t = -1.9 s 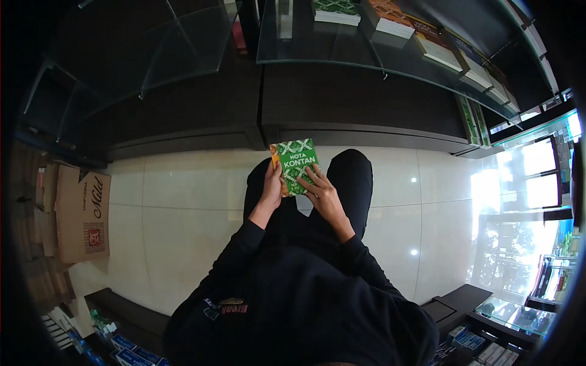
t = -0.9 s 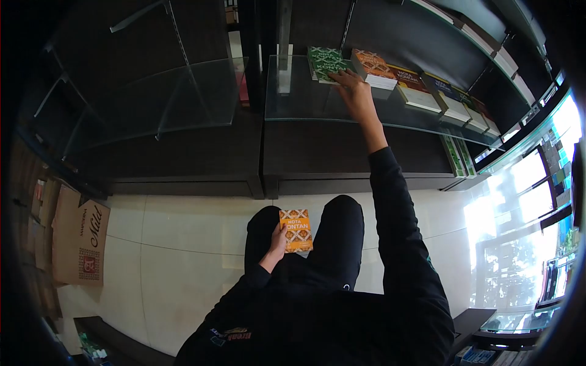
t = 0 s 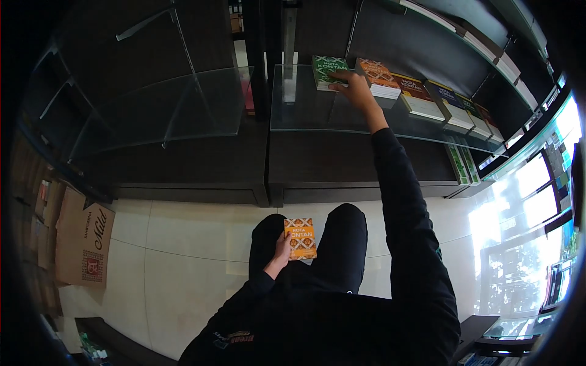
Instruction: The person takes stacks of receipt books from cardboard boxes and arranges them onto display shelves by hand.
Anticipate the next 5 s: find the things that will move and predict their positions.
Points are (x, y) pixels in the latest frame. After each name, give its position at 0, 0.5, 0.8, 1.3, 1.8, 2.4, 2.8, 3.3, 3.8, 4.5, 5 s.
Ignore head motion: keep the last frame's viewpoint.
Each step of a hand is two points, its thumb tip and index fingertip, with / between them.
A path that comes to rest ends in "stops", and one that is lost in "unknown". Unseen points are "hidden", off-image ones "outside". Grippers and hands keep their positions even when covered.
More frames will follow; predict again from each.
orange Nota Kontan receipt book: (300, 238) (300, 237) (300, 237) (312, 230) (323, 216) (381, 68) (374, 69) (373, 69) (373, 68) (378, 73) (378, 73)
left hand: (290, 232)/(294, 230) (290, 232)/(293, 231) (288, 231)/(293, 228) (305, 230)/(305, 221) (309, 218)/(314, 208) (310, 237)/(317, 240) (305, 234)/(312, 237) (304, 233)/(312, 237) (303, 232)/(310, 236) (316, 257)/(317, 260) (333, 312)/(333, 308)
right hand: (330, 86)/(331, 73) (328, 84)/(330, 72) (341, 86)/(347, 71) (304, 254)/(310, 229) (312, 241)/(322, 212) (374, 86)/(384, 71) (371, 83)/(377, 72) (367, 79)/(372, 70) (365, 76)/(373, 64) (350, 226)/(351, 233) (352, 254)/(357, 259)

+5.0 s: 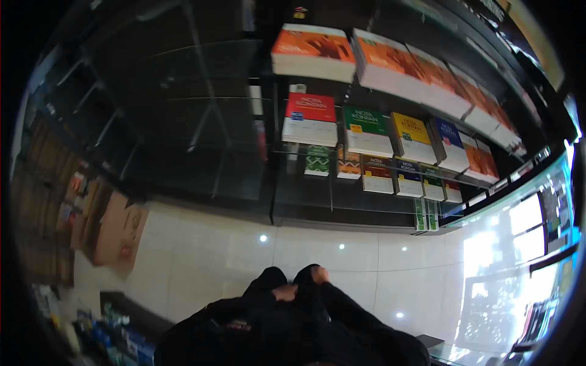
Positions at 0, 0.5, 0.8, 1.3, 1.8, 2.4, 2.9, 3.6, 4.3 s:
left hand: (295, 294)/(296, 293) (201, 295)/(204, 291) (229, 349)/(228, 349) (184, 336)/(184, 338) (130, 306)/(134, 306) (125, 314)/(128, 317) (85, 283)/(88, 284) (89, 267)/(93, 270) (91, 274)/(94, 277)
right hand: (310, 267)/(313, 270) (334, 304)/(337, 301) (287, 268)/(289, 268) (212, 277)/(216, 278) (168, 242)/(173, 239) (105, 240)/(108, 241) (101, 251)/(105, 251) (93, 228)/(100, 231) (103, 224)/(107, 227)

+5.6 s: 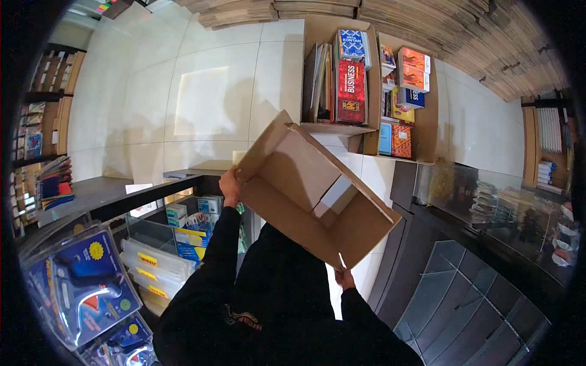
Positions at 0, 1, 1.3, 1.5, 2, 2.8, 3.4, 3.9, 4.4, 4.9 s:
empty brown cardboard box: (313, 192) (244, 117) (241, 93) (252, 78) (266, 62) (274, 50) stops
left hand: (239, 170)/(237, 168) (181, 67)/(179, 68) (205, 36)/(204, 34) (226, 24)/(226, 21) (253, 15)/(251, 14) (297, 62)/(293, 65) (296, 47)/(292, 45) (343, 45)/(338, 52) (346, 45)/(336, 48) (346, 43)/(342, 47)
right hand: (340, 264)/(342, 258) (274, 195)/(270, 200) (291, 151)/(290, 152) (282, 135)/(292, 130) (314, 136)/(319, 137) (327, 133)/(327, 139) (363, 55)/(358, 56) stops

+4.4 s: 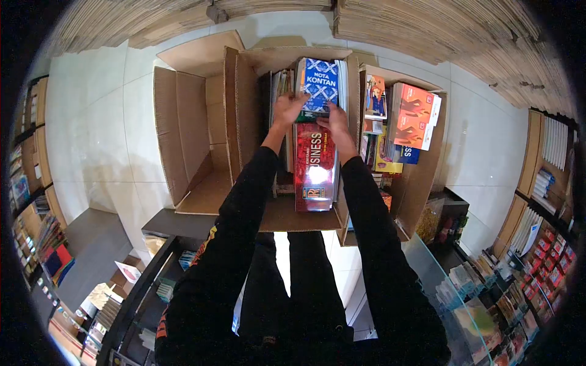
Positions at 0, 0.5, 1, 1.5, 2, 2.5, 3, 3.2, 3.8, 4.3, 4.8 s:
blue-topped stack of receipt books: (320, 85) (322, 88) (322, 91) (306, 198) outside outside outside outside outside outside outside
left hand: (308, 97)/(295, 97) (308, 97)/(304, 95) (297, 100)/(300, 99) (299, 207)/(287, 183) outside outside outside outside outside outside outside
right hand: (328, 101)/(326, 106) (332, 104)/(329, 108) (331, 111)/(328, 118) (317, 225)/(321, 205) outside/(374, 355) outside outside outside outside outside outside

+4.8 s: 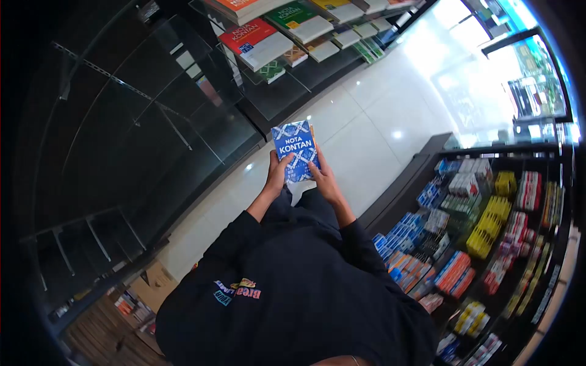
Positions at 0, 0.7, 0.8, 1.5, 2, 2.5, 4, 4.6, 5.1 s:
blue-topped stack of receipt books: (296, 151) (283, 106) (280, 102) (259, 97) (258, 95) (258, 94) (246, 80) stops
left hand: (290, 154)/(286, 152) (291, 113)/(276, 108) (296, 116)/(273, 104) (269, 111)/(252, 102) (268, 108)/(253, 99) (267, 105)/(251, 101) (253, 92)/(240, 87) (253, 92)/(242, 87) (257, 112)/(251, 100)
right hand: (311, 163)/(316, 146) (298, 109)/(292, 102) (294, 106)/(289, 99) (268, 100)/(268, 87) (269, 96)/(268, 84) (268, 97)/(265, 86) (260, 87)/(255, 79) (260, 84)/(258, 77) (292, 119)/(296, 126)

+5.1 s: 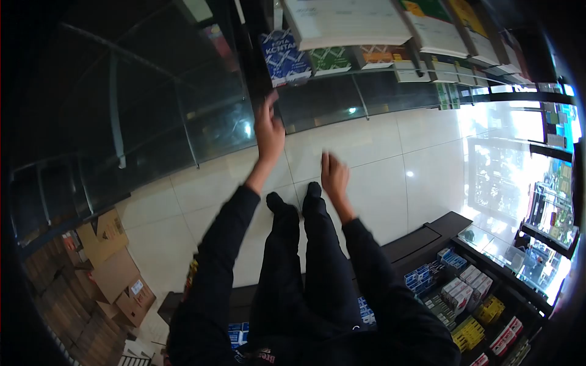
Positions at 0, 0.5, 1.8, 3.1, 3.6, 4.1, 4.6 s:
left hand: (274, 117)/(274, 94) (249, 248)/(258, 243) unknown
right hand: (323, 154)/(325, 164) (335, 239)/(341, 241) (343, 207)/(353, 208) (132, 231)/(132, 226) (107, 252)/(109, 249) (92, 265)/(94, 263) (85, 260)/(87, 260)

